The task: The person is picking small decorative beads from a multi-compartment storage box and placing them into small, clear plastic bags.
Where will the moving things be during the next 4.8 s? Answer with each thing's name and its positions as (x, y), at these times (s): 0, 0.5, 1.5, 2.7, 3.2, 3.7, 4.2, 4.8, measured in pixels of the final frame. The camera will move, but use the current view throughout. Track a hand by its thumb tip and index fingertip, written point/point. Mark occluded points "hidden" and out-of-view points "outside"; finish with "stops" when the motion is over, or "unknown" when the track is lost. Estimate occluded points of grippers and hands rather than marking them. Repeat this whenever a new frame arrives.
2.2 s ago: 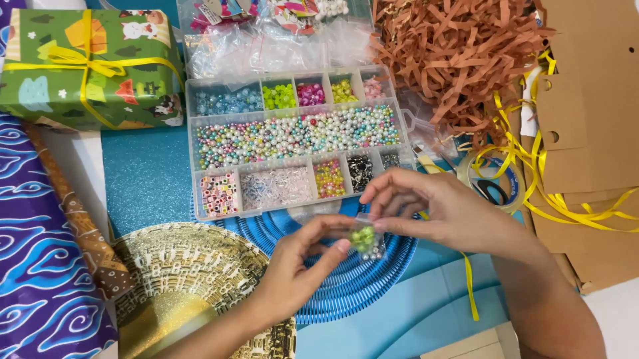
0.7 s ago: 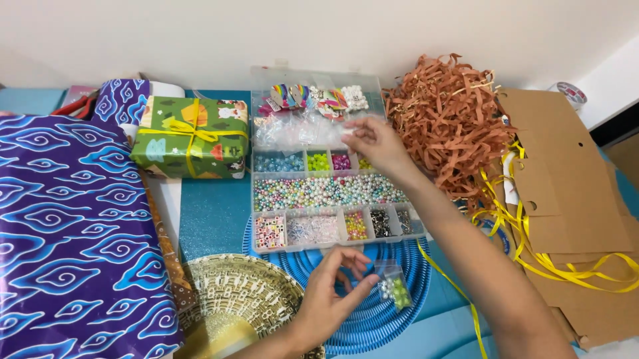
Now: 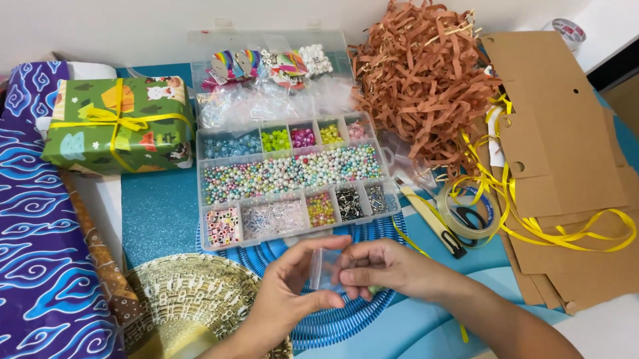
small clear zip bag for cube beads: (329, 270) (331, 259) (346, 274) (334, 276) (333, 275) (330, 272) (331, 269) (335, 274)
left hand: (343, 297)/(342, 243) (335, 288)/(337, 237) (339, 300)/(353, 272) (326, 262)/(350, 254) (327, 263)/(349, 258) (325, 249)/(352, 251) (325, 247)/(353, 250) (331, 254)/(356, 250)
right hand: (342, 278)/(341, 285) (348, 265)/(345, 274) (340, 293)/(339, 287) (336, 265)/(336, 259) (335, 262)/(332, 261) (272, 226)/(264, 228) (224, 222)/(224, 226) (174, 257)/(158, 258)

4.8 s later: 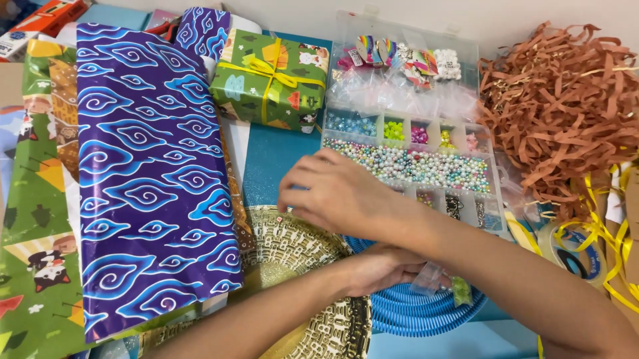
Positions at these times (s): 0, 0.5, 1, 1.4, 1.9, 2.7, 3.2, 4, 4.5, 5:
small clear zip bag for cube beads: (429, 277) (425, 281) (427, 270) (427, 270) (418, 270) stops
small cube bead: hidden hidden (452, 238) (438, 256) (418, 290) (414, 289) stops
left hand: (434, 257)/(454, 260) (431, 254)/(447, 243) (428, 249)/(442, 259) (421, 256)/(438, 264) (416, 249)/(437, 261) (416, 252)/(441, 254) (417, 245)/(443, 258) (415, 259)/(439, 262) (414, 249)/(436, 258) (416, 248)/(435, 257)
right hand: (293, 214)/(283, 210) (284, 212)/(293, 213) (452, 240)/(454, 238) (450, 255)/(443, 252) (438, 260)/(433, 254) (350, 208)/(343, 204) (349, 195)/(339, 186) (338, 210)/(333, 195) (362, 207)/(362, 198) (441, 247)/(433, 245)

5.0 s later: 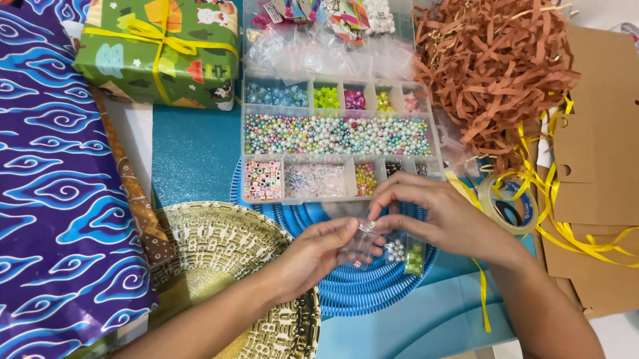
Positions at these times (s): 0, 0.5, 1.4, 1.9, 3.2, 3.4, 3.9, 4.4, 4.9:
right hand: (379, 224)/(372, 222) (377, 224)/(369, 224) (327, 190)/(317, 193) (272, 191)/(277, 189) (371, 216)/(359, 206) (372, 217)/(357, 210) (373, 219)/(365, 214) (356, 185)/(355, 195) (261, 186)/(246, 172)

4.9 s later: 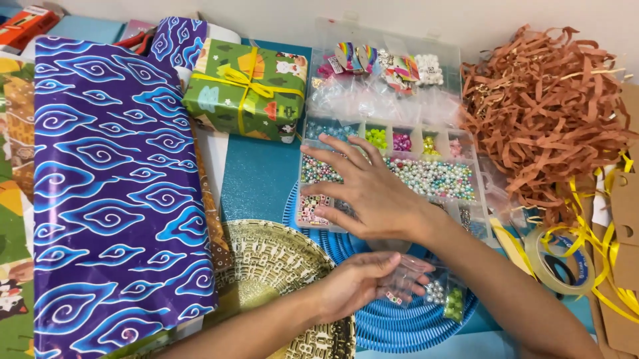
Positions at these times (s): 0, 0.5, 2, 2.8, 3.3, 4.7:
left hand: (401, 257)/(430, 265) (400, 255)/(428, 267) (401, 256)/(428, 269) (401, 255)/(429, 268) (395, 253)/(422, 261) (392, 250)/(418, 257)
right hand: (316, 211)/(303, 198) (330, 207)/(313, 206) (314, 220)/(305, 220) (318, 220)/(313, 221) (350, 213)/(344, 214) (395, 222)/(388, 223)

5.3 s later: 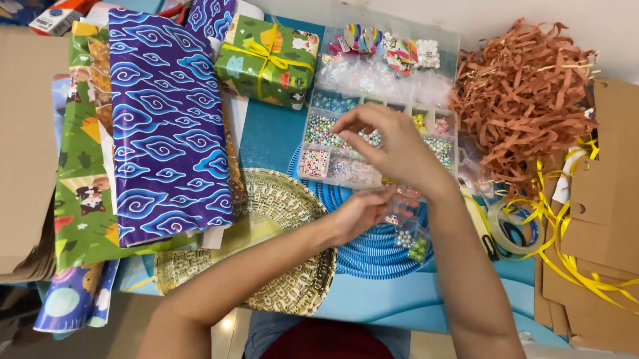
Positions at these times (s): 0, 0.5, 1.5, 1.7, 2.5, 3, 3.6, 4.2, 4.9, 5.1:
small clear zip bag for cube beads: (396, 208) (390, 211) (379, 216) (370, 206) (373, 206) (372, 205) (372, 206) (369, 212) (369, 214) (370, 209)
left hand: (397, 191)/(413, 189) (387, 182)/(411, 178) (378, 198)/(392, 193) (370, 187)/(388, 197) (369, 192)/(389, 201) (369, 189)/(388, 202) (369, 188)/(389, 200) (369, 196)/(380, 187) (368, 197)/(379, 189) (371, 192)/(386, 187)
right hand: (339, 138)/(335, 132) (311, 167)/(308, 168) (312, 167)/(309, 165) (368, 168)/(369, 157) (389, 190)/(383, 187) (384, 190)/(381, 185) (387, 182)/(384, 174) (313, 172)/(318, 170) (317, 169)/(324, 159) (340, 173)/(348, 163)

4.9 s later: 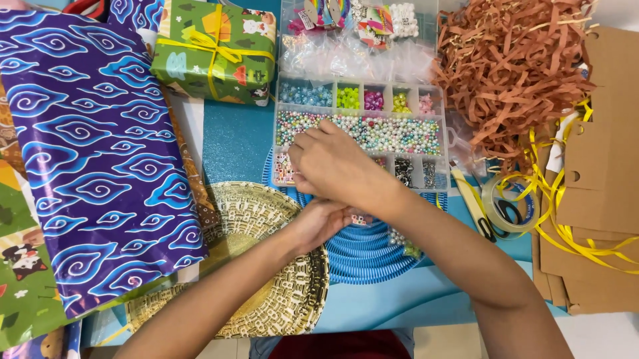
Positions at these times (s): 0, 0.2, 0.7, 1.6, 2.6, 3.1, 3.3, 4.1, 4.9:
left hand: (356, 198)/(366, 186) (359, 195)/(374, 186) (357, 190)/(377, 200) (356, 190)/(378, 200) (356, 196)/(370, 188) (357, 197)/(365, 186) (356, 195)/(366, 187) (358, 190)/(374, 196) (358, 191)/(379, 203)
right hand: (295, 173)/(301, 162) (321, 181)/(329, 168) (378, 188)/(379, 179) (374, 196)/(371, 192) (292, 164)/(293, 159) (303, 171)/(299, 171) (301, 170)/(296, 171) (324, 172)/(321, 166) (378, 192)/(387, 191)

